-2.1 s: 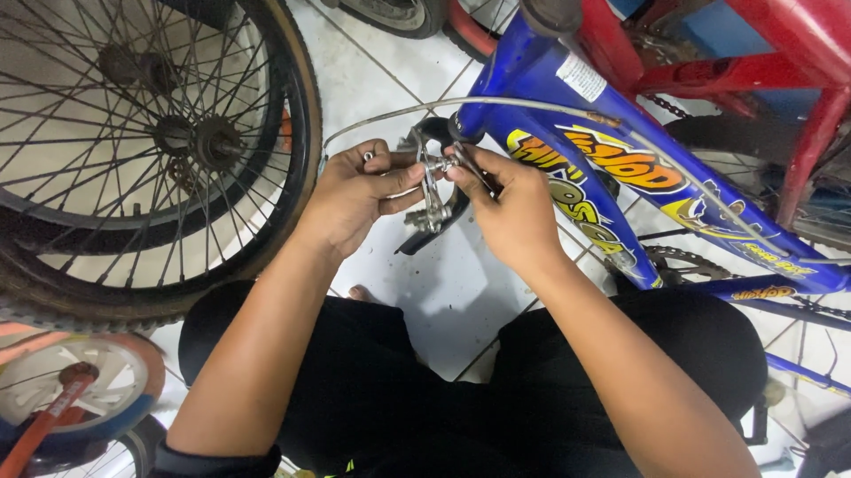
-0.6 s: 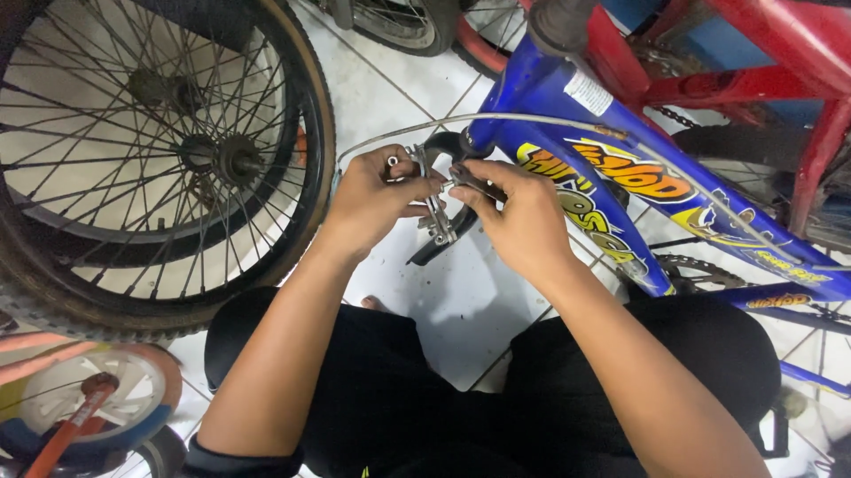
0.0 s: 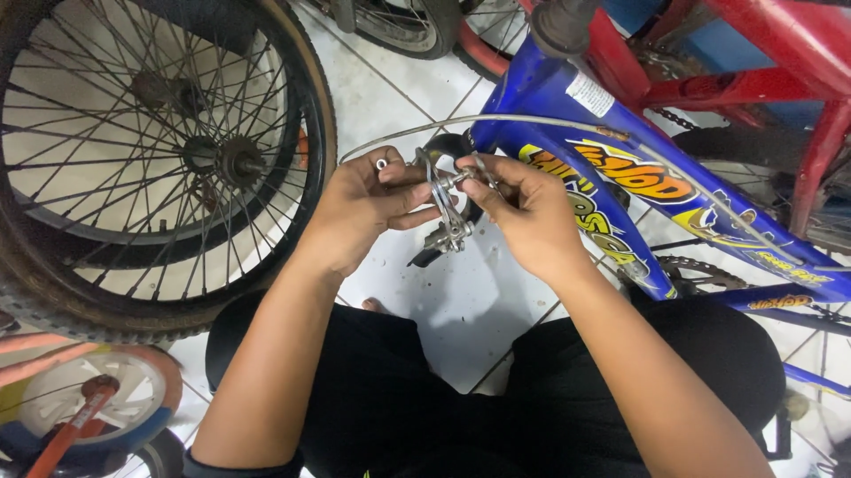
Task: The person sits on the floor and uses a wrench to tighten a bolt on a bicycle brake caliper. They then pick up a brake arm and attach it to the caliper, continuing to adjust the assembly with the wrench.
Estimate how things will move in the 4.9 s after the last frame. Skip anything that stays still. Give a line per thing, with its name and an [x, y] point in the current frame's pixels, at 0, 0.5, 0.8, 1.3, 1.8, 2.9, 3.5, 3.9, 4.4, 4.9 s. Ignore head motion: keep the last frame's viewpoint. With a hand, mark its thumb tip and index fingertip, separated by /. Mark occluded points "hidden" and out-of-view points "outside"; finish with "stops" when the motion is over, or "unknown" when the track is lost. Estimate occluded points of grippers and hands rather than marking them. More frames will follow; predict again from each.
open-end wrench: [491, 181] [489, 181] [486, 177] [500, 182] [519, 196] [514, 179] stops
small silver socket tool: [382, 165] [383, 163] [396, 166] [397, 167] [402, 149] stops
left hand: [434, 183]/[395, 185] [438, 182]/[396, 180] [449, 192]/[409, 189] [441, 187]/[406, 185] [445, 173]/[417, 166] [453, 150]/[420, 159] [444, 168]/[415, 169] [446, 169]/[421, 169] stops
right hand: [464, 180]/[463, 159] [463, 184]/[464, 165] [467, 187]/[466, 171] [486, 181]/[478, 172] [505, 190]/[499, 182] [490, 153]/[479, 160] [490, 147]/[480, 173] [495, 156]/[483, 178] [493, 148]/[480, 169] [493, 142]/[481, 168]

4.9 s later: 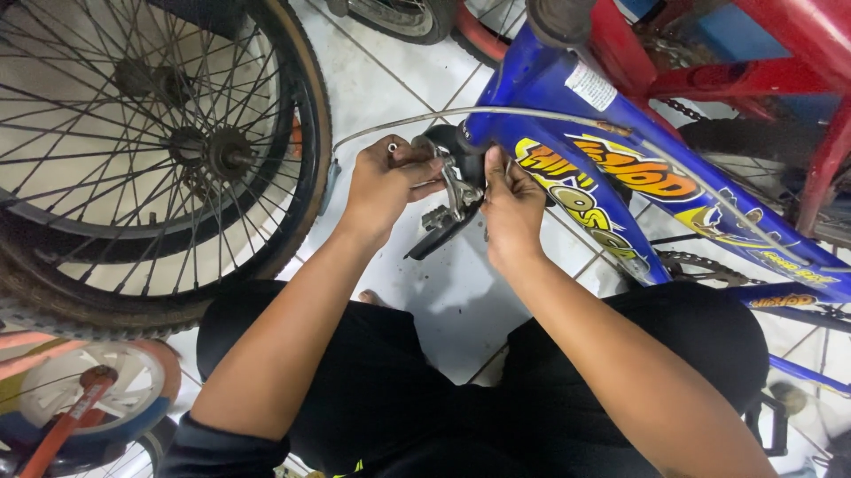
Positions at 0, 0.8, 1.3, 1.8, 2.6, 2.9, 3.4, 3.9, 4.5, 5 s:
silver brake caliper: [449, 186] [446, 189] [406, 200] [409, 207] [429, 217] [428, 208] [428, 209] [414, 197] [427, 191] [422, 182]
open-end wrench: [509, 175] [514, 204] [482, 204] [470, 211] [482, 215] [473, 202] [466, 199] [501, 187] [501, 201] [490, 199]
small silver socket tool: [392, 147] [400, 141] [357, 164] [353, 165] [369, 165] [372, 162] [371, 163] [366, 160] [379, 149] [376, 142]
left hand: [440, 159]/[414, 164] [449, 162]/[413, 159] [429, 193]/[381, 181] [426, 202]/[375, 182] [438, 202]/[383, 187] [442, 197]/[387, 185] [435, 190]/[385, 185] [427, 183]/[385, 181] [435, 168]/[397, 166] [430, 162]/[394, 159]
right hand: [486, 135]/[473, 162] [490, 183]/[486, 179] [450, 188]/[452, 172] [430, 197]/[428, 184] [444, 208]/[443, 191] [448, 196]/[444, 184] [455, 197]/[451, 182] [482, 182]/[490, 168] [494, 205]/[498, 192] [488, 206]/[492, 195]

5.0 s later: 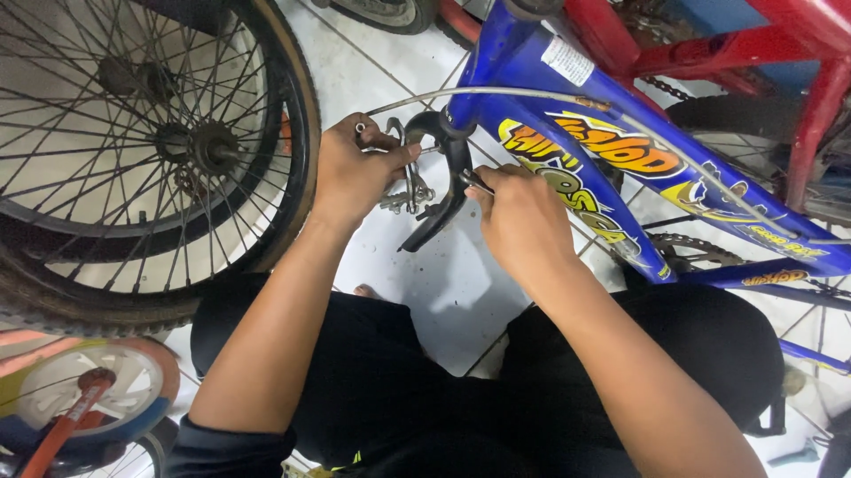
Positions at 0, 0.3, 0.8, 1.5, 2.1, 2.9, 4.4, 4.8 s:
silver brake caliper: [408, 169] [416, 172] [431, 177] [439, 177] [439, 173] [425, 177] [568, 266] [617, 284]
open-end wrench: [477, 183] [479, 185] [482, 181] [493, 170] [492, 166] [493, 165] [660, 301] [718, 323]
small silver socket tool: [360, 129] [366, 132] [374, 134] [380, 138] [383, 129] [374, 130] [499, 218] [565, 223]
left hand: [415, 148]/[380, 145] [423, 148]/[387, 147] [433, 142]/[392, 149] [436, 140]/[394, 151] [439, 134]/[399, 144] [431, 145]/[389, 145] [587, 256]/[503, 248] [644, 276]/[559, 259]
right hand: [475, 190]/[479, 180] [476, 191]/[481, 181] [481, 186]/[486, 176] [475, 150]/[461, 158] [471, 141]/[462, 171] [475, 148]/[463, 148] [586, 273]/[616, 244] [646, 286]/[666, 261]

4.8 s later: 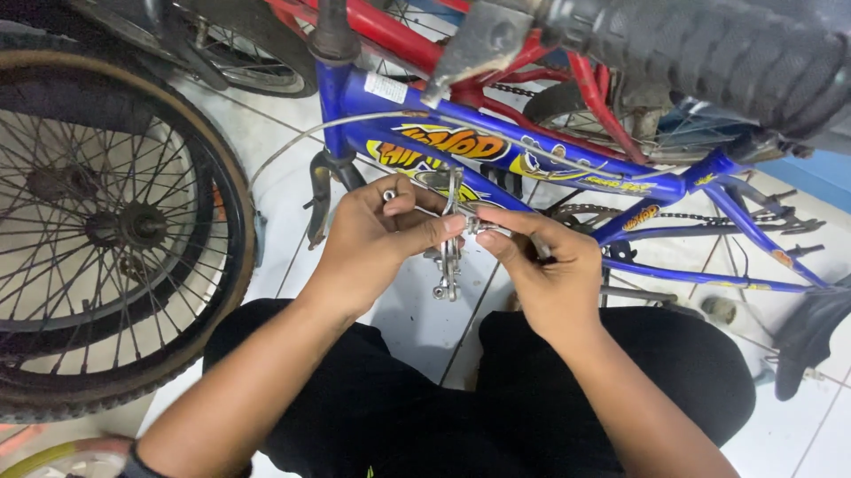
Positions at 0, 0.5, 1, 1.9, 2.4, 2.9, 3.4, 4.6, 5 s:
silver brake caliper: [451, 234] [517, 271] [574, 286] [631, 332] [638, 344] [695, 335] [799, 368] outside outside
open-end wrench: [535, 244] [572, 319] [633, 327] [653, 351] [653, 373] [711, 354] [837, 394] outside outside
small silver socket tool: [390, 195] [474, 212] [537, 223] [584, 279] [606, 279] [623, 274] [756, 315] [840, 296] [802, 276]
left hand: [461, 221]/[396, 224] [526, 263]/[473, 245] [563, 278]/[528, 238] [621, 333]/[564, 298] [641, 309]/[592, 293] [647, 313]/[611, 297] [779, 352]/[746, 342] outside/[837, 309] [850, 270]/[801, 292]
right hand: [479, 231]/[485, 208] [556, 302]/[544, 261] [599, 292]/[592, 276] [657, 321]/[635, 328] [659, 311]/[634, 357] [707, 320]/[677, 362] [812, 388]/[805, 398] outside outside/[822, 304]

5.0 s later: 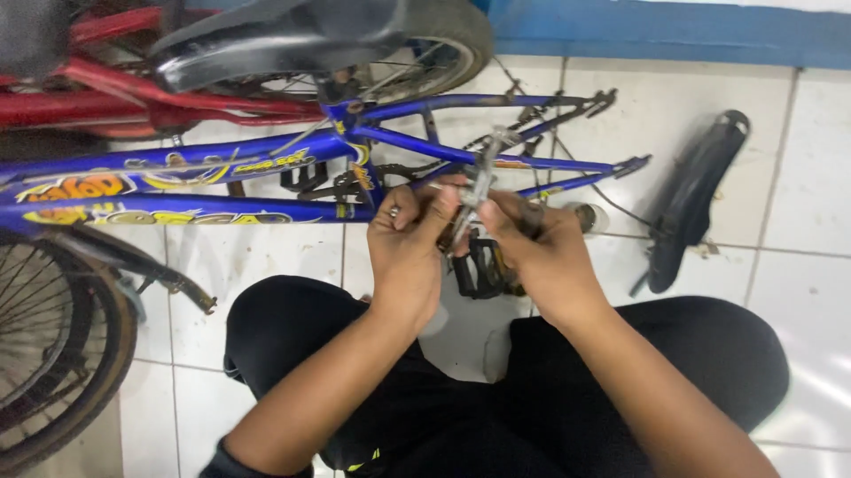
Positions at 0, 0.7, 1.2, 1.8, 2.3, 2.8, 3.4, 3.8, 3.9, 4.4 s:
silver brake caliper: [476, 189] [459, 224] [457, 260] [490, 278] [467, 281] [457, 284] [444, 318] [451, 328] [455, 323] [458, 322]
open-end wrench: [529, 223] [507, 230] [491, 286] [519, 292] [494, 285] [482, 286] hidden hidden hidden hidden
black brake caliper arm: hidden hidden hidden [416, 260] [394, 275] [372, 318] [390, 339] [402, 349] stops
small silver socket tool: [395, 211] [381, 233] [376, 247] [381, 264] [371, 273] [330, 305] [374, 307] [389, 322] [390, 326] [392, 329]
left hand: [448, 185]/[410, 226] [451, 240]/[385, 263] [425, 277]/[403, 252] [439, 273]/[423, 268] [402, 284]/[383, 286] [367, 341]/[323, 329] [391, 369]/[350, 323] [403, 382]/[366, 339] [403, 388]/[366, 343] [401, 392]/[367, 346]
right hand: [483, 199]/[474, 223] [466, 227]/[477, 255] [453, 268]/[461, 290] [477, 282]/[491, 315] [454, 281]/[480, 317] [447, 282]/[471, 318] [446, 289]/[473, 356] [448, 293]/[486, 359] [451, 290]/[476, 359] [449, 296]/[486, 356]

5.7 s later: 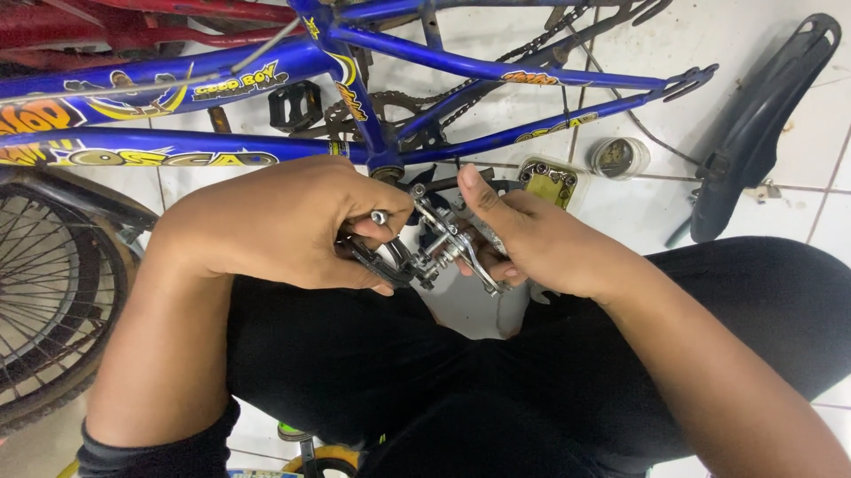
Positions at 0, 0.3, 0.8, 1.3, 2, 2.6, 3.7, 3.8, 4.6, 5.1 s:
silver brake caliper: [455, 242] [458, 248] [472, 242] [469, 237] [464, 234] [465, 234] [448, 210] [443, 212] [445, 219] [437, 218]
open-end wrench: [512, 255] [510, 255] [501, 230] [497, 224] [494, 225] [513, 247] [499, 232] [492, 231] [481, 244] [466, 245]
black brake caliper arm: [390, 262] [396, 262] [395, 267] [392, 271] [393, 265] [392, 261] [363, 259] [357, 262] [342, 243] [361, 244]
small silver socket tool: [379, 218] [392, 220] [385, 223] [383, 230] [387, 224] [384, 215] [341, 212] [331, 218] [306, 233] hidden
left hand: [389, 297]/[354, 247] [396, 297]/[363, 250] [397, 302]/[355, 248] [389, 304]/[351, 252] [392, 300]/[357, 251] [389, 297]/[352, 240] [363, 297]/[314, 247] [359, 298]/[308, 251] [348, 274]/[299, 260] [349, 226]/[344, 248]
right hand: [464, 168]/[471, 282] [461, 176]/[473, 288] [478, 169]/[487, 283] [474, 166]/[490, 276] [468, 164]/[484, 276] [471, 162]/[482, 275] [436, 165]/[474, 259] [429, 174]/[472, 252] [439, 201]/[443, 253] [430, 209]/[433, 243]

